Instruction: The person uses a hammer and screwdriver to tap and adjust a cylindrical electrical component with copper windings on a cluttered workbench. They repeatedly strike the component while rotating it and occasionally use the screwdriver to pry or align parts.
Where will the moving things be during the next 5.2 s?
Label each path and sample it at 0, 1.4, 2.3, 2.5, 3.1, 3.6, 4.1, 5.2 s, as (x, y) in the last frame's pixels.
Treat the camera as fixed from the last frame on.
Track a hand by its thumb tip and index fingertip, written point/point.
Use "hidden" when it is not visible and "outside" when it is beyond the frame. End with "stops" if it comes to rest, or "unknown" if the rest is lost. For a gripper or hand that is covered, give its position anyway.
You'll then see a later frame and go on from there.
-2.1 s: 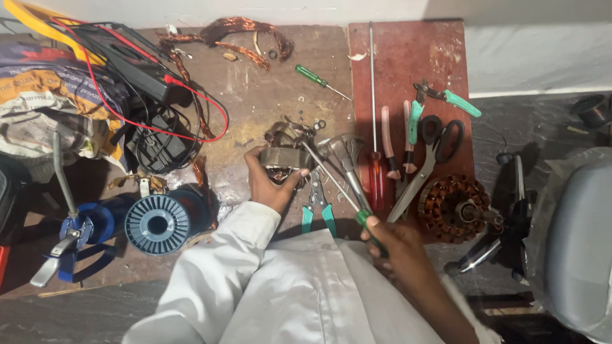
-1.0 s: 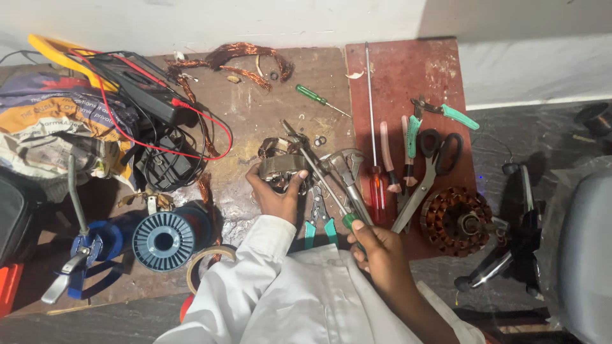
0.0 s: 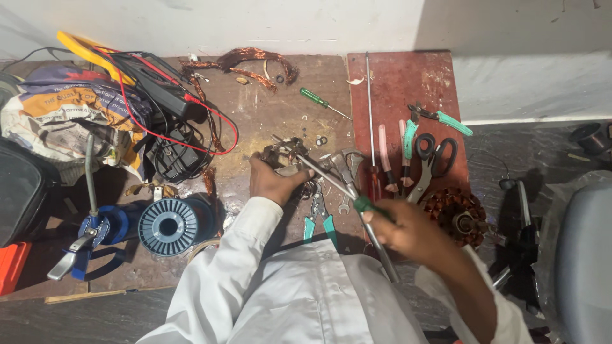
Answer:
motor stator with copper windings: (285, 162) (294, 171) (295, 169) (294, 170) (285, 171) (278, 171) (289, 168) (289, 163)
large green-handled screwdriver: (346, 191) (326, 200) (323, 193) (323, 194) (316, 197) (314, 192) (329, 191) (332, 173)
left hand: (311, 174)/(257, 153) (286, 161)/(290, 164) (281, 160)/(282, 167) (280, 161)/(280, 170) (269, 162)/(275, 168) (262, 162)/(269, 170) (276, 161)/(281, 167) (317, 171)/(251, 152)
right hand: (364, 214)/(369, 235) (335, 225)/(343, 244) (325, 233)/(337, 239) (324, 235)/(334, 241) (325, 238)/(335, 240) (330, 233)/(340, 228) (338, 232)/(347, 231) (364, 210)/(360, 179)

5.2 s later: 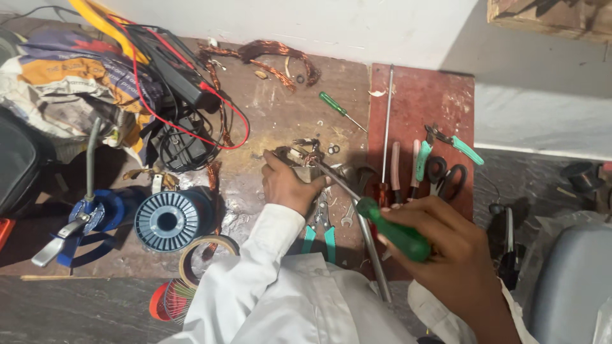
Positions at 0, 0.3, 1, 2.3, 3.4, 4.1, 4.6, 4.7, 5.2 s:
motor stator with copper windings: (300, 169) (308, 171) (314, 165) (309, 168) (309, 163) stops
large green-handled screwdriver: (356, 197) (353, 208) (370, 203) (359, 141) (387, 176) (360, 165) (365, 178) (365, 179) (370, 184)
left hand: (327, 182)/(262, 152) (321, 196)/(286, 141) (321, 184)/(306, 143) (317, 189)/(301, 142) (298, 148)/(285, 150) (307, 154)/(303, 149) (309, 159)/(303, 148) (310, 157)/(305, 148) (311, 160)/(309, 149)
right hand: (384, 241)/(385, 209) (370, 252)/(368, 238) (352, 243)/(379, 218) (448, 142)/(408, 184) (390, 203)/(405, 183) (441, 193)/(418, 200) (436, 232)/(435, 196) (441, 235)/(438, 199) (449, 219)/(440, 211)

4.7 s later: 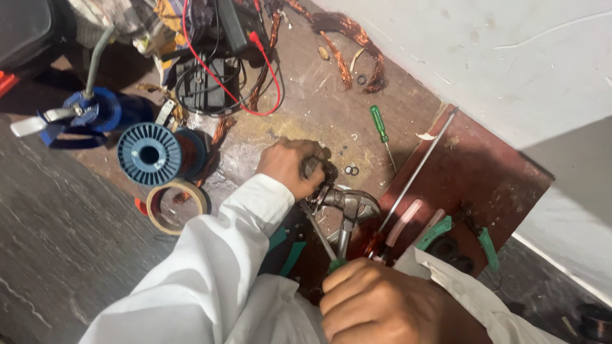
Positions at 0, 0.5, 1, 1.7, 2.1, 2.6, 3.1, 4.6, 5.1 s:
motor stator with copper windings: (317, 173) (317, 175) (329, 169) (319, 176) (310, 179) (299, 182) (292, 197) (295, 184) (296, 182)
large green-handled screwdriver: (332, 256) (335, 262) (390, 237) (387, 253) (439, 277) (381, 207) (352, 175) (357, 178) (357, 178)
left hand: (318, 170)/(320, 157) (318, 173)/(323, 161) (335, 167)/(327, 154) (322, 160)/(312, 150) (303, 156)/(302, 150) (282, 155)/(292, 142) (267, 198)/(298, 179) (280, 175)/(277, 173) (280, 175)/(269, 153)
right hand: outside/(392, 334) outside/(389, 342) (437, 290)/(403, 244) (405, 300)/(415, 272) (502, 340)/(515, 329) (401, 259)/(407, 243) (353, 233)/(371, 218) (330, 174)/(330, 156) (308, 165)/(308, 151)

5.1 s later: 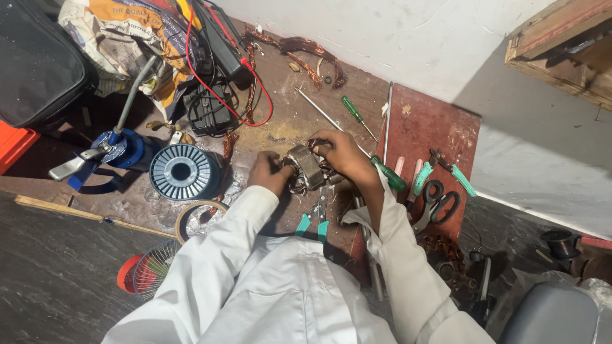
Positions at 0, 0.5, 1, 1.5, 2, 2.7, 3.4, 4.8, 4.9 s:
left hand: (292, 165)/(276, 153) (300, 169)/(297, 148) (295, 190)/(293, 168) (286, 170)/(294, 161) (287, 171)/(291, 164) (292, 168)/(294, 162) (297, 173)/(292, 162) (295, 181)/(290, 179) (296, 184)/(291, 180)
right hand: (313, 148)/(309, 139) (322, 153)/(316, 143) (332, 185)/(325, 156) (330, 166)/(324, 152) (327, 168)/(327, 159) (325, 166)/(322, 159) (327, 165)/(322, 158) (331, 176)/(330, 166) (331, 176)/(330, 165)

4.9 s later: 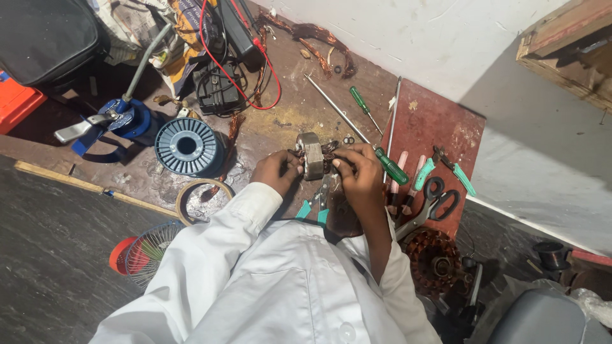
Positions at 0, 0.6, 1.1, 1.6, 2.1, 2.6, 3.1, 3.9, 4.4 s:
motor stator with copper windings: (311, 157) (311, 157) (311, 156) (296, 160) (296, 156) (303, 159) stops
left hand: (300, 169)/(294, 165) (294, 178)/(289, 171) (299, 163)/(297, 171) (270, 141)/(270, 135) (279, 179)/(275, 157) (283, 161)/(285, 150) (284, 163)/(282, 158) (285, 160)/(285, 155) (283, 154)/(285, 147)
right hand: (336, 162)/(336, 151) (339, 175)/(342, 169) (323, 178)/(325, 167) (311, 165)/(312, 162) (311, 155)/(310, 159) (330, 154)/(331, 140) (325, 158)/(327, 145) (325, 156)/(325, 145) (322, 158)/(320, 146)

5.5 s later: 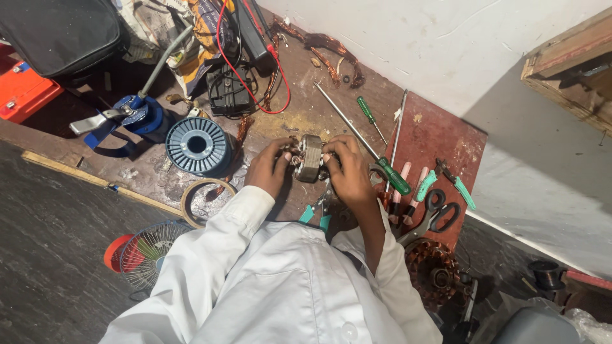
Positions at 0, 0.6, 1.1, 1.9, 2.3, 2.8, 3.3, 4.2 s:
left hand: (288, 156)/(288, 141) (292, 159)/(285, 153) (294, 156)/(287, 156) (295, 153)/(291, 161) (295, 155)/(293, 164) (295, 159)/(292, 169) (295, 160)/(291, 172) (292, 169)/(295, 150)
right hand: (326, 156)/(326, 149) (333, 165)/(336, 159) (334, 162)/(336, 160) (332, 155)/(335, 160) (334, 155)/(335, 166) (344, 164)/(338, 164) (345, 162)/(336, 167) (377, 176)/(386, 169)

